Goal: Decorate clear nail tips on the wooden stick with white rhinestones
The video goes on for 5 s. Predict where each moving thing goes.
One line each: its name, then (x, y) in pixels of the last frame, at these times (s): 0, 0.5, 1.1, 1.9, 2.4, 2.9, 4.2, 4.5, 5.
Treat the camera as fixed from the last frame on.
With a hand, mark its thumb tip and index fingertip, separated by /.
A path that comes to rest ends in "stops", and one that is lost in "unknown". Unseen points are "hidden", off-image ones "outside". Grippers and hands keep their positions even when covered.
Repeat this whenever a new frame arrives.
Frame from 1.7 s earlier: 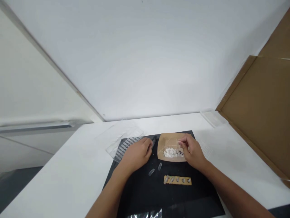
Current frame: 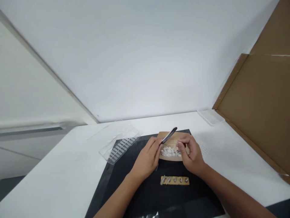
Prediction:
dark nail file: (168, 136) (174, 140) (174, 141) (173, 139) (170, 138) (169, 139) stops
clear nail tip: (178, 142) (173, 143) (175, 142) (173, 142) (171, 138) (171, 139) (169, 137) (169, 139) (168, 142)
left hand: (162, 146)/(167, 141) (167, 151)/(170, 147) (167, 150)/(172, 147) (168, 150)/(172, 146) (165, 149)/(170, 146) stops
right hand: (181, 144)/(179, 143) (177, 145)/(174, 146) (179, 141)/(181, 147) (175, 140)/(176, 147) (174, 138)/(175, 145) (173, 138)/(175, 145) (171, 138)/(173, 145) stops

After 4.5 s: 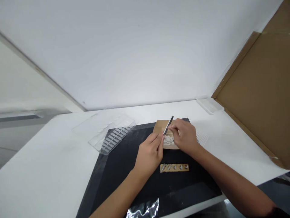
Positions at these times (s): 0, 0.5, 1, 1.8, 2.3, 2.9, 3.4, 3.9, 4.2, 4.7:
dark nail file: (167, 127) (167, 127) (164, 124) (141, 126) (140, 138) stops
clear nail tip: (168, 128) (167, 131) (170, 130) (168, 141) (169, 146) (173, 149) (172, 151) (176, 163) (175, 166) (175, 166)
left hand: (164, 138)/(169, 135) (163, 138)/(168, 136) (159, 134)/(162, 131) (156, 133)/(154, 140) (170, 144)/(170, 148) (173, 151)/(171, 153) (171, 148)/(167, 154) (173, 155)/(168, 160) (170, 152)/(163, 159) (169, 151)/(163, 159)
right hand: (170, 127)/(174, 134) (169, 127)/(173, 134) (171, 128)/(175, 134) (171, 141)/(180, 150) (172, 148)/(180, 159) (170, 149)/(174, 147) (169, 154)/(176, 152) (171, 180)/(182, 165) (170, 181)/(182, 165) (171, 181)/(179, 165)

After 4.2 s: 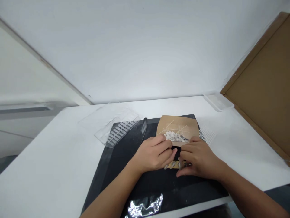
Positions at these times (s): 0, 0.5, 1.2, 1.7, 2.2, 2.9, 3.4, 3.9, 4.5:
clear nail tip: (179, 163) (180, 163) (180, 162) (181, 161) (181, 161) (182, 160) (186, 152) (186, 150) (184, 148)
small metal nail tip stand: (179, 165) (179, 165) (179, 165) (179, 165) (180, 162) (180, 161) (183, 152) (183, 150) (182, 149)
left hand: (175, 149)/(167, 155) (174, 147)/(167, 155) (180, 169)/(175, 163) (179, 164)/(175, 162) (178, 165)/(175, 162) (181, 166)/(174, 161) (182, 156)/(182, 152) (182, 153)/(184, 151) (181, 152)/(185, 147)
right hand: (174, 178)/(186, 162) (175, 177)/(184, 162) (178, 167)/(183, 160) (179, 171)/(184, 159) (179, 169)/(184, 158) (179, 169)/(183, 159) (183, 164)/(181, 148) (183, 159)/(182, 144) (186, 151)/(187, 149)

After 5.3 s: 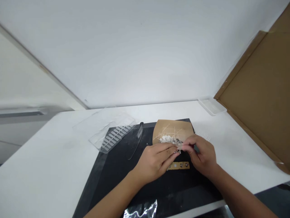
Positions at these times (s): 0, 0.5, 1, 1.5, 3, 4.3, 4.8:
clear nail tip: (180, 147) (178, 148) (178, 149) (178, 149) (178, 149) (178, 150) (180, 157)
right hand: (184, 144)/(184, 148) (179, 153)/(181, 150) (178, 157)/(181, 155) (181, 154)/(179, 153) (180, 151)/(178, 150) (180, 155)/(178, 154) (177, 165)/(178, 156)

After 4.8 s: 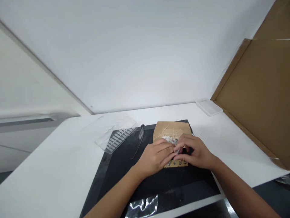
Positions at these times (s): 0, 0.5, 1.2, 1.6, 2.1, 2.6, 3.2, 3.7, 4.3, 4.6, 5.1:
clear nail tip: (177, 153) (176, 158) (175, 160) (175, 163) (173, 164) (176, 165) (176, 165) (174, 165) (175, 162) stops
small metal nail tip stand: (176, 153) (175, 157) (175, 162) (175, 164) stops
left hand: (175, 154)/(179, 150) (178, 162)/(176, 158) (176, 182)/(171, 161) (176, 181)/(170, 162) (176, 179)/(168, 164) (176, 170)/(166, 164) (173, 158)/(166, 160) (173, 158)/(165, 160) (172, 156)/(164, 159) (169, 150)/(163, 155) (134, 127)/(139, 127)
right hand: (174, 160)/(175, 152) (174, 166)/(175, 156) (175, 167)/(178, 160) (177, 171)/(175, 162) (176, 167)/(174, 160) (177, 168)/(173, 162) (177, 169)/(174, 161) (176, 170)/(174, 160) (178, 167)/(179, 162) (178, 164)/(180, 157) (185, 144)/(188, 146)

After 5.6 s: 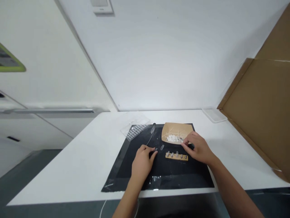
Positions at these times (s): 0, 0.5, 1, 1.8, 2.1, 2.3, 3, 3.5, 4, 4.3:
dark nail file: (151, 133) (151, 133) (151, 133) (151, 133) (153, 129) (151, 130) (179, 126) (177, 129) (177, 127) (176, 126)
clear nail tip: (156, 150) (175, 133) (173, 126) (180, 127) (179, 129) (179, 130) (182, 124) (182, 125) (177, 126) (177, 124)
left hand: (155, 151)/(156, 150) (173, 134)/(173, 137) (175, 126)/(174, 134) (155, 136)/(150, 139) (152, 136)/(149, 137) (151, 136)/(148, 137) (172, 132)/(173, 130) stops
right hand: (183, 143)/(186, 146) (180, 138)/(178, 133) (174, 131)/(171, 128) (182, 129)/(182, 130) (181, 132)/(181, 133) (180, 132)/(180, 133) (184, 125)/(184, 129) (183, 126)/(183, 129) (179, 127)/(179, 132) (179, 125)/(178, 129)

